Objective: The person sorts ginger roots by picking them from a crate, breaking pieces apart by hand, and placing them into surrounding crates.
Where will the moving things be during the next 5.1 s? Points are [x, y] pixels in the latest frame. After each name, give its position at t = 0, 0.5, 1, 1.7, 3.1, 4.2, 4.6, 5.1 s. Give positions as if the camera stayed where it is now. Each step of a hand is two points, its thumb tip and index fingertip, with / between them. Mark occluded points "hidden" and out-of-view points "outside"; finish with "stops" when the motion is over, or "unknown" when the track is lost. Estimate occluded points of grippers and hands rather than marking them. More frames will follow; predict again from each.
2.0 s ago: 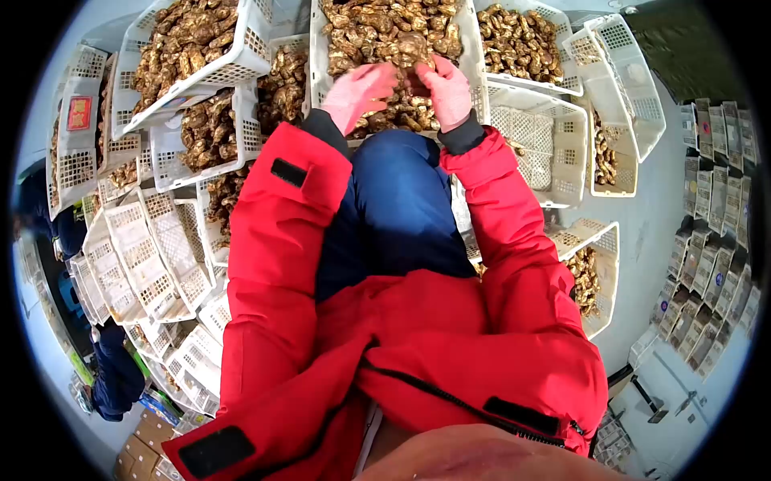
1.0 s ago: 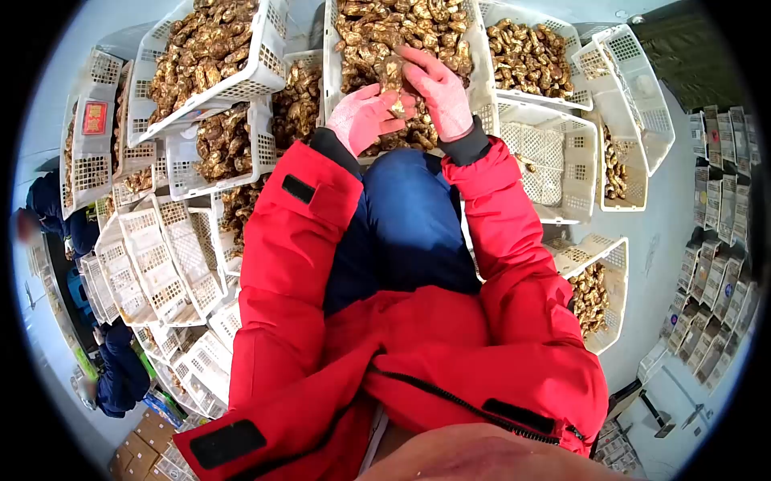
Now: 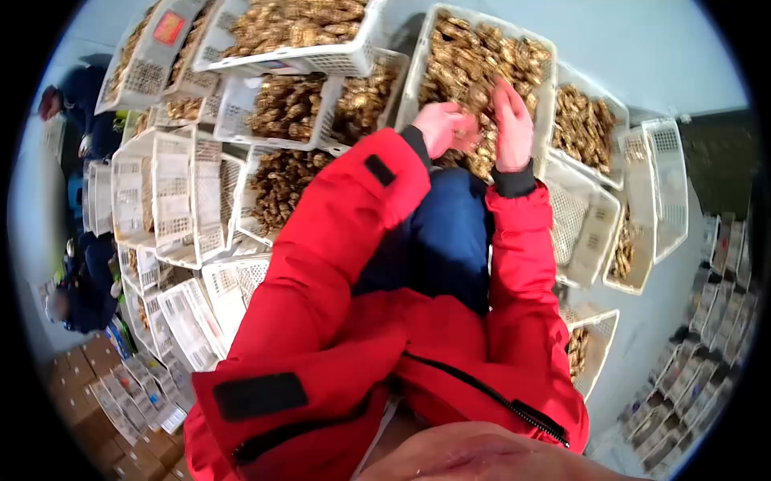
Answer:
large brown ginger root: hidden hidden hidden hidden [523, 52] [490, 103] [499, 106] [503, 111]
left hand: [469, 115]/[466, 109] [469, 110]/[476, 111] [470, 118]/[477, 123] [469, 105]/[474, 116] [480, 114]/[486, 121] [475, 124]/[477, 105] [486, 120]/[492, 115] [487, 108]/[501, 121]
right hand: [502, 93]/[498, 80] [501, 114]/[494, 98] [490, 117]/[484, 99] [498, 121]/[491, 98] [520, 66]/[539, 52] [544, 101]/[548, 78] [533, 102]/[517, 87] [532, 103]/[518, 82]

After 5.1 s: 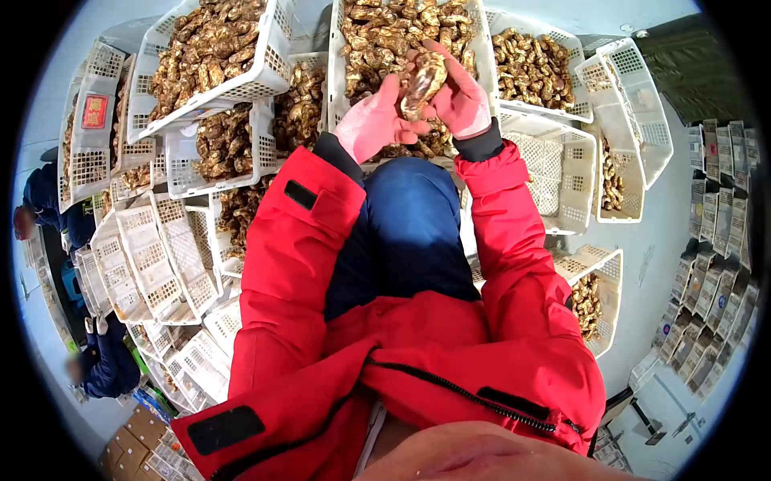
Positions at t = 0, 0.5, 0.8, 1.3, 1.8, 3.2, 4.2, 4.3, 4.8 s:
large brown ginger root: [423, 84] [396, 80] [399, 74] [406, 81] [401, 86] [403, 76] [401, 90] [406, 99] [528, 177]
left hand: [402, 88]/[426, 96] [388, 87]/[399, 90] [389, 101]/[387, 81] [388, 90]/[399, 90] [388, 86]/[412, 98] [374, 86]/[375, 67] [377, 85]/[375, 78] [389, 87]/[384, 79] [405, 94]/[413, 96]
right hand: [452, 64]/[432, 46] [446, 68]/[422, 55] [442, 74]/[420, 63] [429, 78]/[410, 67] [423, 83]/[408, 70] [429, 97]/[429, 71] [428, 105]/[427, 90] [413, 109]/[417, 91] [536, 163]/[530, 158]

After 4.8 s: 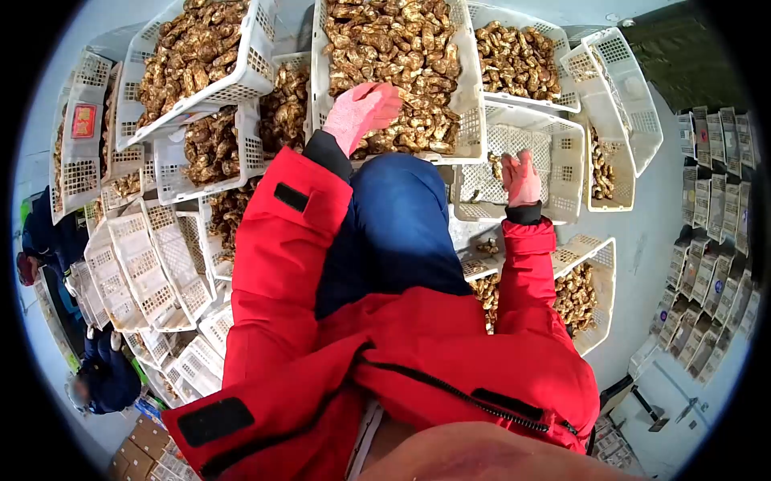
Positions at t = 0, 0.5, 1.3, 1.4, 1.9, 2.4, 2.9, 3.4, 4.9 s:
large brown ginger root: [516, 168] hidden hidden hidden hidden hidden hidden hidden [500, 176]
small brown ginger root: hidden [429, 25] [425, 67] [423, 74] hidden hidden hidden hidden hidden
thick pale ginger root: hidden hidden hidden hidden hidden [439, 17] [368, 67] [367, 69] [347, 76]
left hand: [386, 89]/[395, 91] [386, 86]/[396, 89] [382, 88]/[393, 89] [379, 87]/[388, 86] [378, 107]/[379, 109] [386, 106]/[388, 108] [340, 60]/[365, 74] [359, 85]/[360, 49] [355, 86]/[365, 77]
right hand: [523, 153]/[516, 149] [426, 38]/[433, 30] [443, 58]/[424, 48] [437, 63]/[423, 55] [316, 37]/[311, 16] [431, 25]/[453, 21] [382, 74]/[361, 54] [392, 82]/[397, 56] [401, 94]/[398, 81]

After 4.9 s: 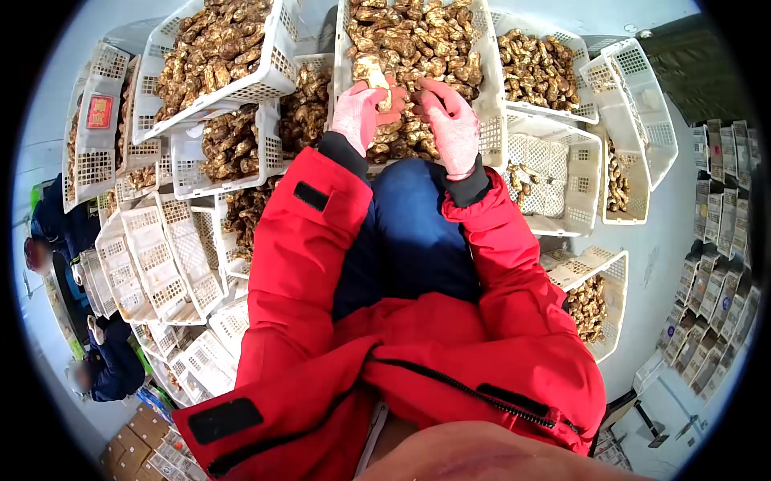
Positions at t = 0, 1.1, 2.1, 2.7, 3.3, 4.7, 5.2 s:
thick pale ginger root: [375, 81] hidden [555, 203] stops
brown ginger root: hidden hidden [387, 54] [408, 76] hidden hidden hidden
pale knobbed ginger root: hidden hidden hidden hidden [441, 42] [410, 67] [417, 69]
left hand: [381, 92]/[392, 82] [410, 100]/[420, 94] [390, 75]/[398, 71] [385, 81]/[392, 77] [376, 68]/[398, 68] [403, 87]/[410, 81] [402, 77]/[424, 89]
right hand: [428, 101]/[424, 88] [535, 93]/[533, 83] [413, 57]/[416, 31] [444, 88]/[440, 72] [434, 54]/[450, 37] [438, 51]/[431, 40] [438, 63]/[432, 45]

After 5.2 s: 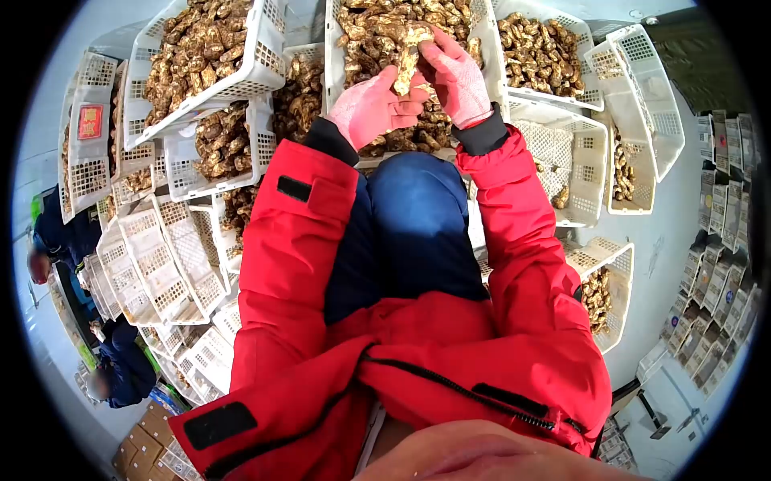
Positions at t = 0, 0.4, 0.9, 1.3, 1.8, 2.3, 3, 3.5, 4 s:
short brown ginger root: hidden hidden hidden [421, 45] [437, 72] [521, 107] hidden hidden hidden
small ginger piece: hidden hidden hidden hidden hidden hidden [435, 56] [433, 78] [605, 276]
left hand: [393, 67]/[418, 80] [405, 73]/[417, 110] [380, 70]/[396, 84] [376, 67]/[394, 76] [383, 72]/[400, 82] [368, 67]/[386, 72] [340, 61]/[360, 56] [346, 61]/[366, 58] [338, 62]/[357, 60]
right hand: [432, 51]/[425, 31] [425, 80]/[430, 83] [546, 165]/[555, 161] [420, 52]/[418, 41] [446, 68]/[429, 50] [533, 106]/[529, 91] [437, 58]/[449, 50] [449, 78]/[432, 62] [611, 260]/[619, 253]

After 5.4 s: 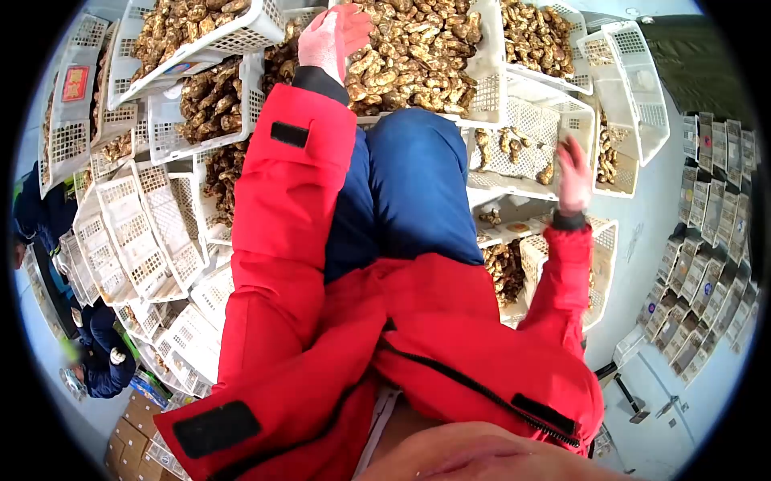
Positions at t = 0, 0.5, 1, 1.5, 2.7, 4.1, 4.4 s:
long golden ginger root: hidden [398, 57] [434, 40] [407, 23] hidden hidden hidden
small pale ginger root: hidden hidden hidden hidden [382, 62] [398, 28] [473, 38]
left hand: [334, 9]/[352, 7] [343, 8]/[360, 6] [359, 12]/[374, 16] [384, 24]/[383, 18] [324, 18]/[340, 14] [389, 36]/[399, 47] [333, 21]/[352, 20]
right hand: [559, 159]/[566, 141] [402, 63]/[398, 57] [447, 44]/[432, 28] [432, 35]/[426, 7] [379, 75]/[386, 62] [412, 28]/[397, 6] [490, 41]/[482, 22]

